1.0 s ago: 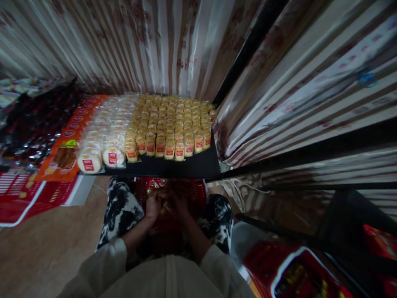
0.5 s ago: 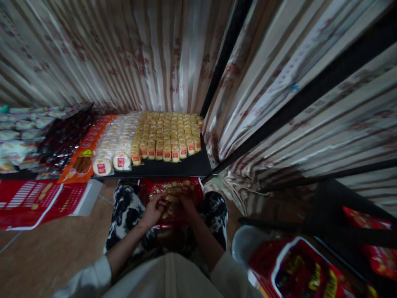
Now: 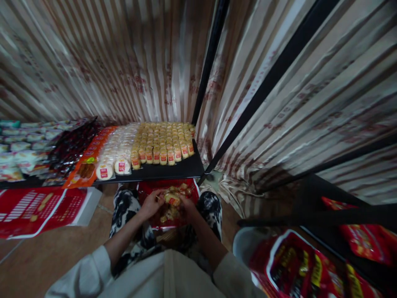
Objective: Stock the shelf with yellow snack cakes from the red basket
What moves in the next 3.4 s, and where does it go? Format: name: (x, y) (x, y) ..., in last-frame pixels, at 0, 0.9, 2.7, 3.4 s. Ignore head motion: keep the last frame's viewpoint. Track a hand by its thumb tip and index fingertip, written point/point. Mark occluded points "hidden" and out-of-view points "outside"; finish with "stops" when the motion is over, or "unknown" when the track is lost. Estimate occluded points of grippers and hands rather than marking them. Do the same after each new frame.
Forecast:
yellow wrapped snack cake: (172, 199) (173, 187) hidden (194, 133)
left hand: (162, 198)/(166, 192) (173, 184)/(174, 179) unknown
right hand: (179, 191)/(177, 200) (175, 185)/(175, 171) (190, 155)/(192, 148) (190, 154)/(193, 149)

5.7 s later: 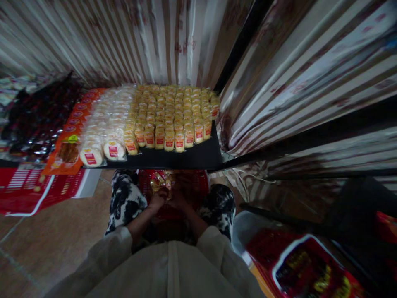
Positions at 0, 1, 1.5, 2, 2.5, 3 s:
yellow wrapped snack cake: hidden (178, 189) (178, 187) (194, 139) (222, 107) (222, 106)

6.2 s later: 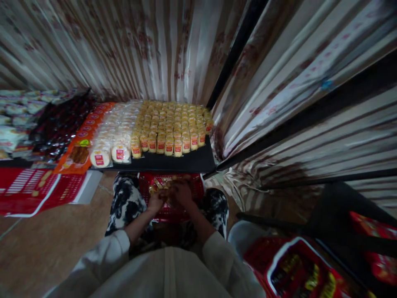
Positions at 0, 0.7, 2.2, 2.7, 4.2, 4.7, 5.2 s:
yellow wrapped snack cake: (164, 193) (175, 195) (212, 126) (213, 125) (209, 128) stops
left hand: (163, 199)/(166, 193) (174, 194)/(174, 189) (213, 126)/(212, 120) (214, 126)/(213, 122) unknown
right hand: (174, 190)/(171, 188) (174, 180)/(175, 177) (197, 150)/(199, 141) (196, 151)/(198, 141) (162, 200)/(161, 203) unknown

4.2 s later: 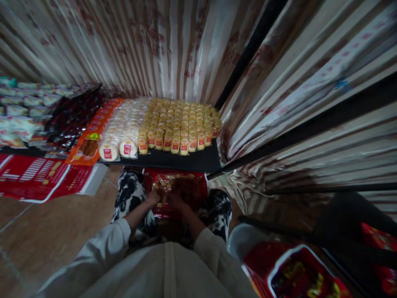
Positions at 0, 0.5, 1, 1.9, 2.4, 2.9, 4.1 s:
yellow wrapped snack cake: hidden hidden (164, 199) (176, 179) (188, 147) (210, 133) (215, 136)

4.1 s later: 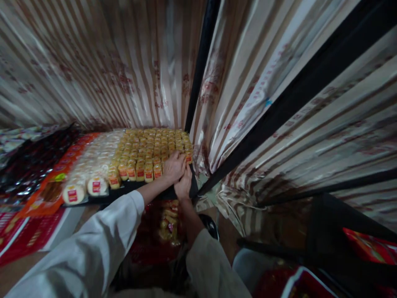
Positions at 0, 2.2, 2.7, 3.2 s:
yellow wrapped snack cake: hidden (149, 220) (154, 221) (163, 190)
left hand: (185, 161)/(186, 157) (146, 221)/(145, 213) unknown

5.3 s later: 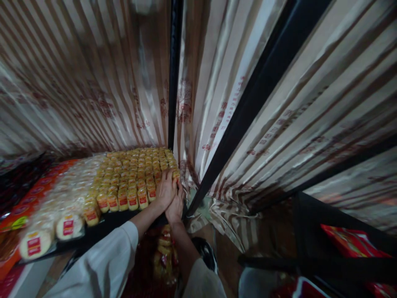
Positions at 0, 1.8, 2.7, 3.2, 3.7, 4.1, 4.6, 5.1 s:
yellow wrapped snack cake: hidden hidden hidden (134, 268) (131, 277) (125, 284) (135, 273) (156, 235)
right hand: (169, 193)/(174, 181) (143, 267)/(141, 271) (142, 267)/(141, 268) (144, 258)/(141, 265) (142, 266)/(141, 268) (134, 280)/(137, 267) (140, 276)/(147, 266) (161, 250)/(163, 234)

